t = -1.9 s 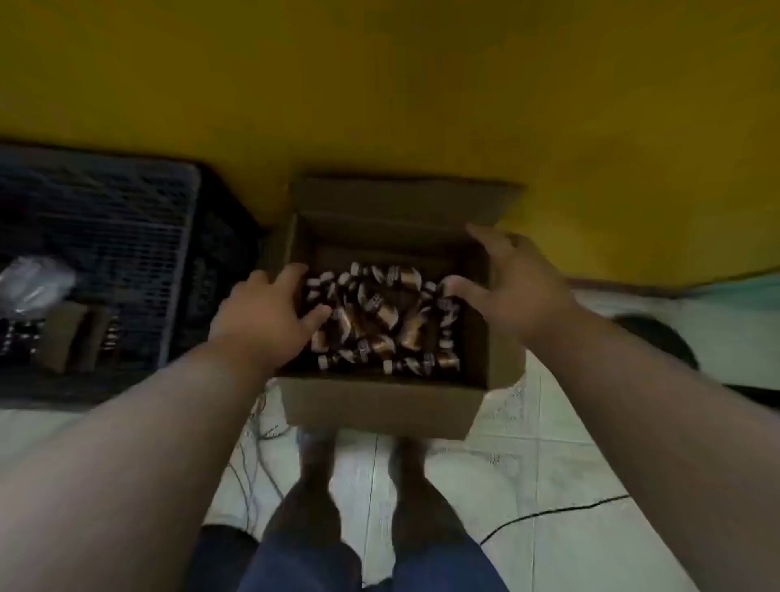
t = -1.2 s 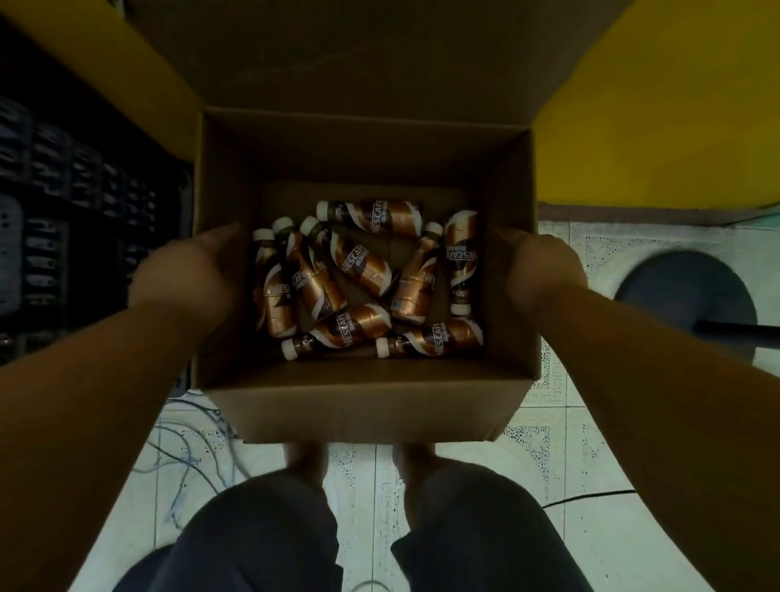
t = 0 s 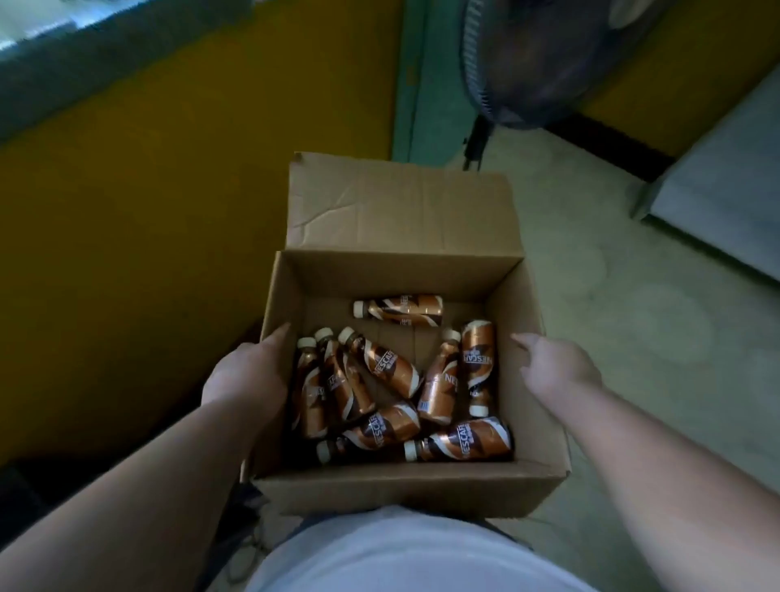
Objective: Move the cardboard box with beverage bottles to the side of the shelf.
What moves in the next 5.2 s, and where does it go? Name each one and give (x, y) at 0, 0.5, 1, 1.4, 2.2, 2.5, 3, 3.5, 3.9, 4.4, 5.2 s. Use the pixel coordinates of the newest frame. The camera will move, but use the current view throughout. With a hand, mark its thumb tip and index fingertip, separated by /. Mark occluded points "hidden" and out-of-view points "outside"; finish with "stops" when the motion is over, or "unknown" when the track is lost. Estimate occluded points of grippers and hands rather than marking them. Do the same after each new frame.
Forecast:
open cardboard box: (405, 360) (612, 370) (777, 371) outside outside outside outside outside outside outside outside
left hand: (263, 376)/(280, 314) (488, 299)/(524, 261) (663, 249)/(715, 230) outside outside outside outside outside outside outside outside
right hand: (527, 364)/(512, 331) (755, 468)/(745, 421) outside outside outside outside outside outside outside outside outside

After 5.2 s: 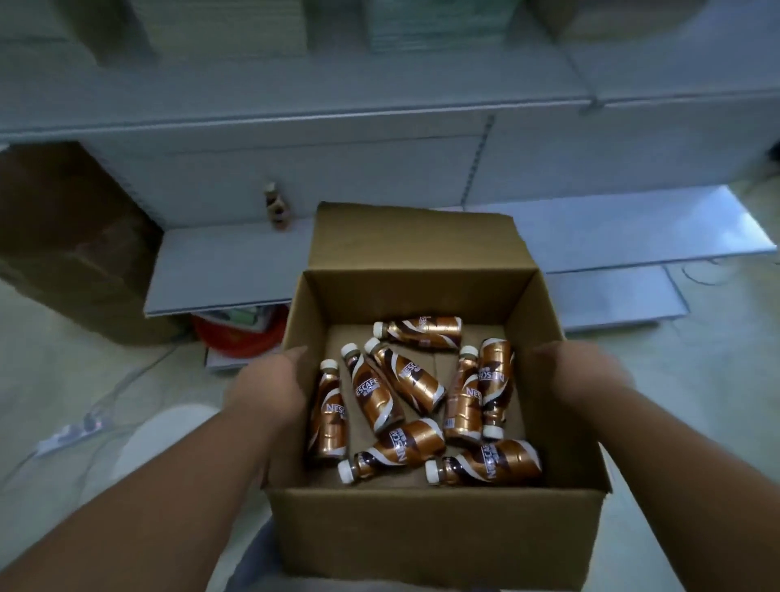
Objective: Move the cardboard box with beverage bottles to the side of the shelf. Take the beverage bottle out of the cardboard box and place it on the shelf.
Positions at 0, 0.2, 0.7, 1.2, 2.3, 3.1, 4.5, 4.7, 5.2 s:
open cardboard box: (429, 391) (487, 393) (474, 431) (431, 439) (426, 430) stops
brown Nescafe bottle: (372, 391) (372, 391) (372, 391) (372, 391) (426, 416) (197, 260) (253, 221) stops
brown Nescafe bottle: (463, 397) (463, 397) (463, 397) (463, 397) (431, 427) (278, 260) (302, 218) (302, 211) (305, 208)
left hand: (288, 385)/(305, 337) (361, 355)/(383, 316) (406, 383)/(425, 369) (394, 395)/(404, 388) (436, 413)/(428, 409) (250, 234)/(263, 236) (291, 199)/(294, 186) (291, 192)/(289, 190) (287, 197)/(290, 177)
right hand: (556, 369)/(538, 349) (612, 415)/(599, 393) (521, 484)/(527, 472) (461, 493)/(477, 485) (445, 447)/(454, 456) (286, 240)/(297, 243) (312, 207)/(316, 194) (310, 200)/(313, 187) (310, 196)/(321, 174)

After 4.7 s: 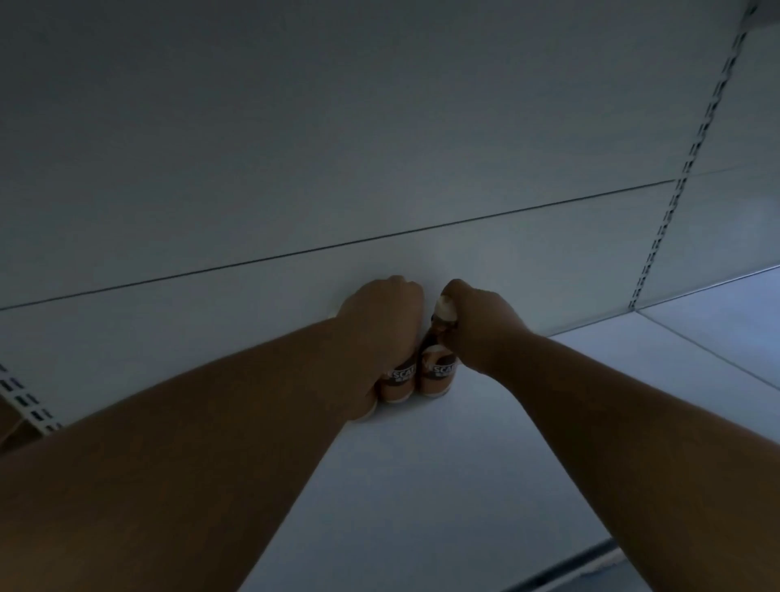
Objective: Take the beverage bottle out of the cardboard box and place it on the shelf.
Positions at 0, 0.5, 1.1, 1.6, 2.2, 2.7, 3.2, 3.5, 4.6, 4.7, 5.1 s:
brown Nescafe bottle: outside outside outside outside outside outside hidden outside (519, 337) (511, 333) (514, 325)
brown Nescafe bottle: (397, 370) (398, 382) (386, 306) stops
brown Nescafe bottle: outside outside outside outside outside outside outside outside (481, 348) (478, 348) (482, 341)
left hand: (406, 322)/(407, 315) (401, 332)/(406, 291) outside outside outside outside outside outside (492, 319)/(495, 290) (490, 313)/(489, 292) (478, 304)/(485, 272)
right hand: (443, 331)/(446, 306) (443, 323)/(458, 278) outside outside outside outside unknown

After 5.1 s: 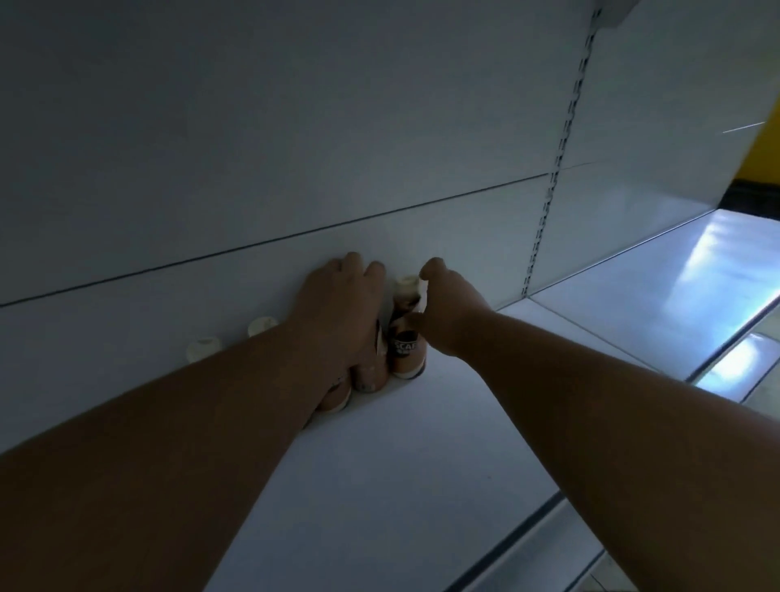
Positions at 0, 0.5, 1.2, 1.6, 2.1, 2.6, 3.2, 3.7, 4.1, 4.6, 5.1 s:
brown Nescafe bottle: (407, 332) (424, 332) stops
brown Nescafe bottle: (370, 356) (397, 354) stops
brown Nescafe bottle: outside outside outside outside outside outside (595, 349) (485, 317) (466, 313) (462, 294) (462, 294)
brown Nescafe bottle: outside outside outside outside outside outside (568, 420) (442, 325) (435, 329) (427, 310) (427, 310)
left hand: (367, 315)/(372, 280) (654, 515)/(642, 451) outside outside outside outside (579, 377)/(573, 341) (457, 296)/(461, 277) (452, 288)/(455, 276) (520, 324)/(514, 299) outside
right hand: (407, 314)/(421, 277) (676, 418)/(674, 342) outside outside outside outside (600, 311)/(627, 303) (486, 279)/(500, 265) (466, 278)/(471, 251) (553, 280)/(563, 229) outside

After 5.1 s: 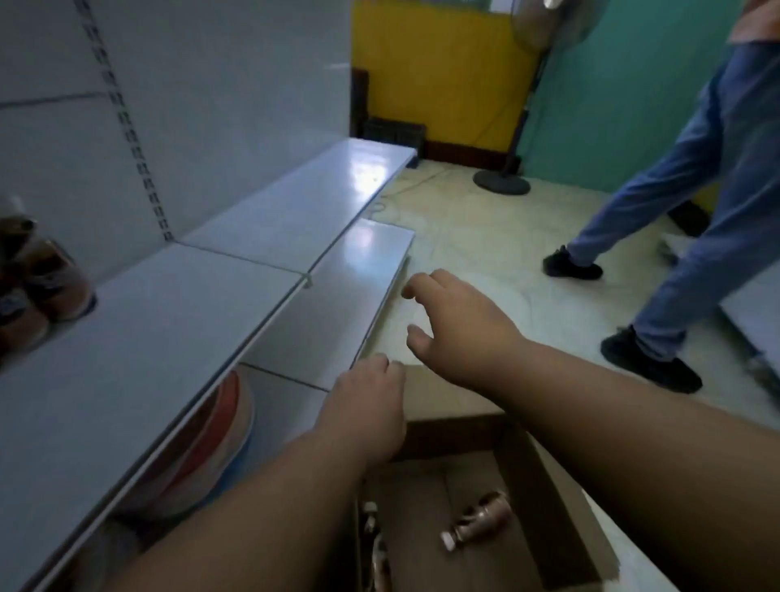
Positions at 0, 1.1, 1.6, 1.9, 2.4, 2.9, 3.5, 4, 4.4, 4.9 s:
brown Nescafe bottle: (375, 549) (399, 574) (369, 364) (212, 292) (94, 253) (89, 245) (51, 212) stops
brown Nescafe bottle: (479, 519) (465, 504) (428, 347) (261, 257) (130, 228) (115, 220) (101, 203) stops
left hand: (402, 411)/(404, 377) (387, 548)/(388, 537) (359, 345)/(346, 337) (225, 232)/(193, 226) (101, 202)/(84, 191) (59, 174)/(61, 162) outside outside outside outside
right hand: (411, 324)/(404, 287) (459, 514)/(452, 500) (405, 306)/(428, 297) (262, 203)/(282, 190) (129, 190)/(125, 180) (107, 191)/(79, 174) outside outside outside outside

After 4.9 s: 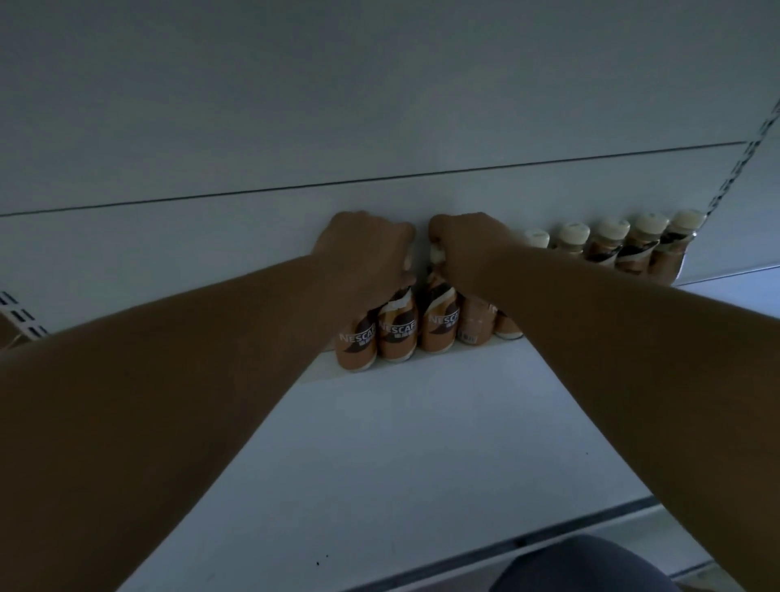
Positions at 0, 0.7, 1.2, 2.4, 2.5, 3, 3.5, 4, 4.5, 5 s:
brown Nescafe bottle: (509, 320) (509, 320) (509, 320) (509, 320) (509, 320) (532, 287) (530, 289) (530, 288) (530, 287) (538, 280)
brown Nescafe bottle: (397, 317) (399, 314) (413, 335) stops
brown Nescafe bottle: (477, 315) (477, 315) (477, 315) (477, 315) (477, 315) (488, 300) (488, 301) (488, 302) (489, 302) (494, 301)
brown Nescafe bottle: (356, 338) (355, 329) (365, 351) (365, 351) (365, 351) (365, 351) (365, 351) hidden hidden hidden
left hand: (416, 271)/(399, 245) (371, 276)/(364, 259) (409, 266)/(419, 243) (439, 269)/(436, 231) (461, 258)/(459, 228) (507, 250)/(506, 234) (501, 248)/(511, 237) (501, 250)/(504, 239) (503, 248)/(502, 239) (527, 248)/(534, 214)
right hand: (439, 258)/(435, 239) (396, 254)/(392, 244) (447, 239)/(451, 234) (468, 246)/(456, 217) (500, 232)/(486, 208) (530, 248)/(525, 227) (522, 243)/(521, 228) (523, 241)/(522, 228) (528, 237)/(519, 224) (538, 241)/(537, 212)

